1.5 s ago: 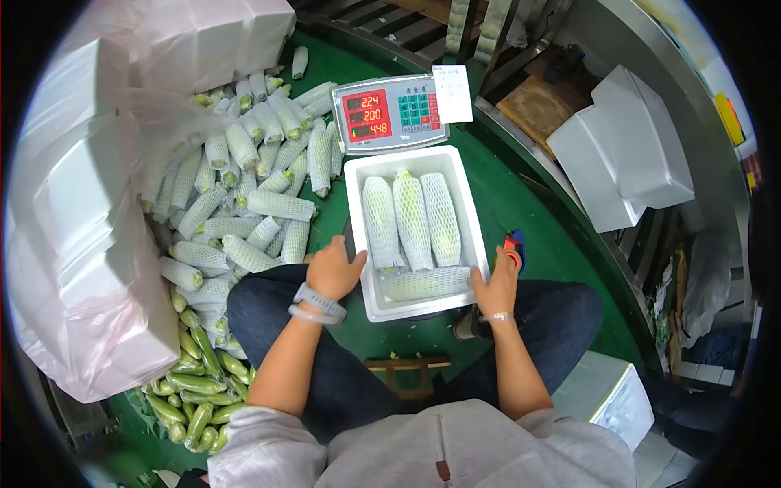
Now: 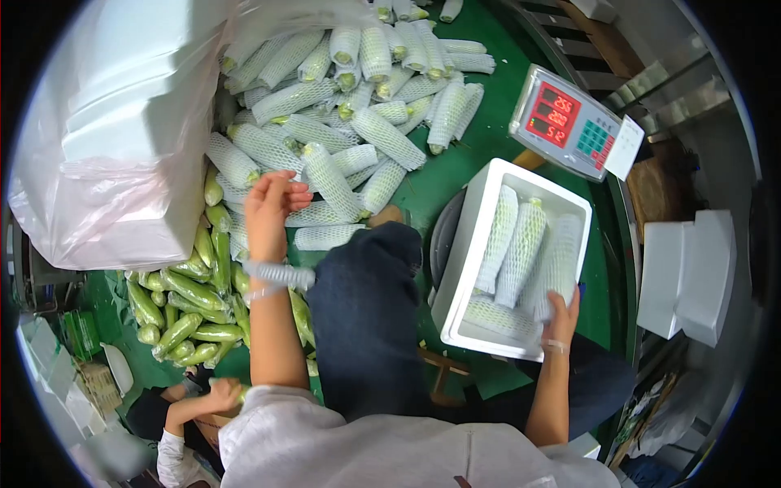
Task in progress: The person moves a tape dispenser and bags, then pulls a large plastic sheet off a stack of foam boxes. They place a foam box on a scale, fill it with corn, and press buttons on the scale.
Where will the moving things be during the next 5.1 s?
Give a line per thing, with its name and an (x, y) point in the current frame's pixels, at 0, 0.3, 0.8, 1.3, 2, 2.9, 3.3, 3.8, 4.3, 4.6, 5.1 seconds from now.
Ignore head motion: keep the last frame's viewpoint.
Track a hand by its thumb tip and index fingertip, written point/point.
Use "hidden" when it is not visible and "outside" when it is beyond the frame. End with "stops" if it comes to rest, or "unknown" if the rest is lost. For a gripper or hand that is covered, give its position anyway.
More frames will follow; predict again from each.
corn in white foam net: (559, 262) (474, 226) (420, 199) (397, 138) stops
corn in white foam net: (388, 138) (388, 138) (375, 127) (495, 212) (554, 273) (554, 273) (554, 273) (548, 248) (510, 238) (369, 140) (347, 131)
left hand: (282, 175)/(294, 172) (367, 177)/(361, 178) (366, 109)/(348, 111) (488, 261)/(489, 183) (496, 290)/(488, 255) (491, 287)/(475, 252) (491, 290)/(475, 254) (475, 287)/(465, 252) (316, 186)/(313, 183) (336, 195)/(324, 194) (276, 143)/(278, 160)
right hand: (552, 296)/(569, 277) (489, 270)/(497, 231) (411, 196)/(427, 199) (544, 215)/(509, 191) (552, 365)/(568, 352) (538, 342)/(566, 330) (541, 343)/(570, 332) (533, 283)/(561, 258) (523, 287)/(517, 255) (369, 171)/(389, 137) (423, 275)/(433, 243)

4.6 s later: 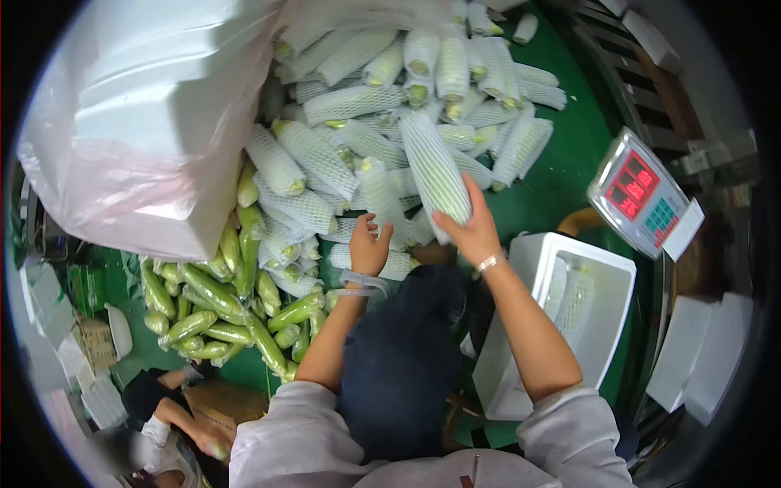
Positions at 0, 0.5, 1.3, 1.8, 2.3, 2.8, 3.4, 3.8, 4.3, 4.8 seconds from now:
corn in white foam net: (434, 168) (411, 151) stops
netted corn with exposed green tip: (315, 159) (310, 148) (606, 367) (604, 369) (604, 369) (589, 318) (524, 214) (379, 163) stops
corn in white foam net: (275, 160) (275, 160) (275, 160) (275, 160) (275, 160) (275, 160) (291, 153) (598, 264) (605, 362) (604, 362)
left hand: (390, 226)/(375, 219) (327, 148)/(326, 166) (539, 422)/(547, 386) (541, 405)/(550, 372) (542, 411)/(552, 381) (334, 318)/(324, 288) (295, 151)/(303, 155) (552, 396)/(563, 311) (559, 366)/(552, 334) (555, 352)/(550, 321)
right hand: (438, 215)/(465, 177) (476, 342)/(493, 310) (582, 373)/(615, 359) (550, 431)/(579, 417) (551, 422)/(583, 407) (572, 337)/(600, 334) (519, 278)/(554, 237) (565, 359)/(606, 285) (562, 413)/(580, 400) (571, 424)/(592, 414)

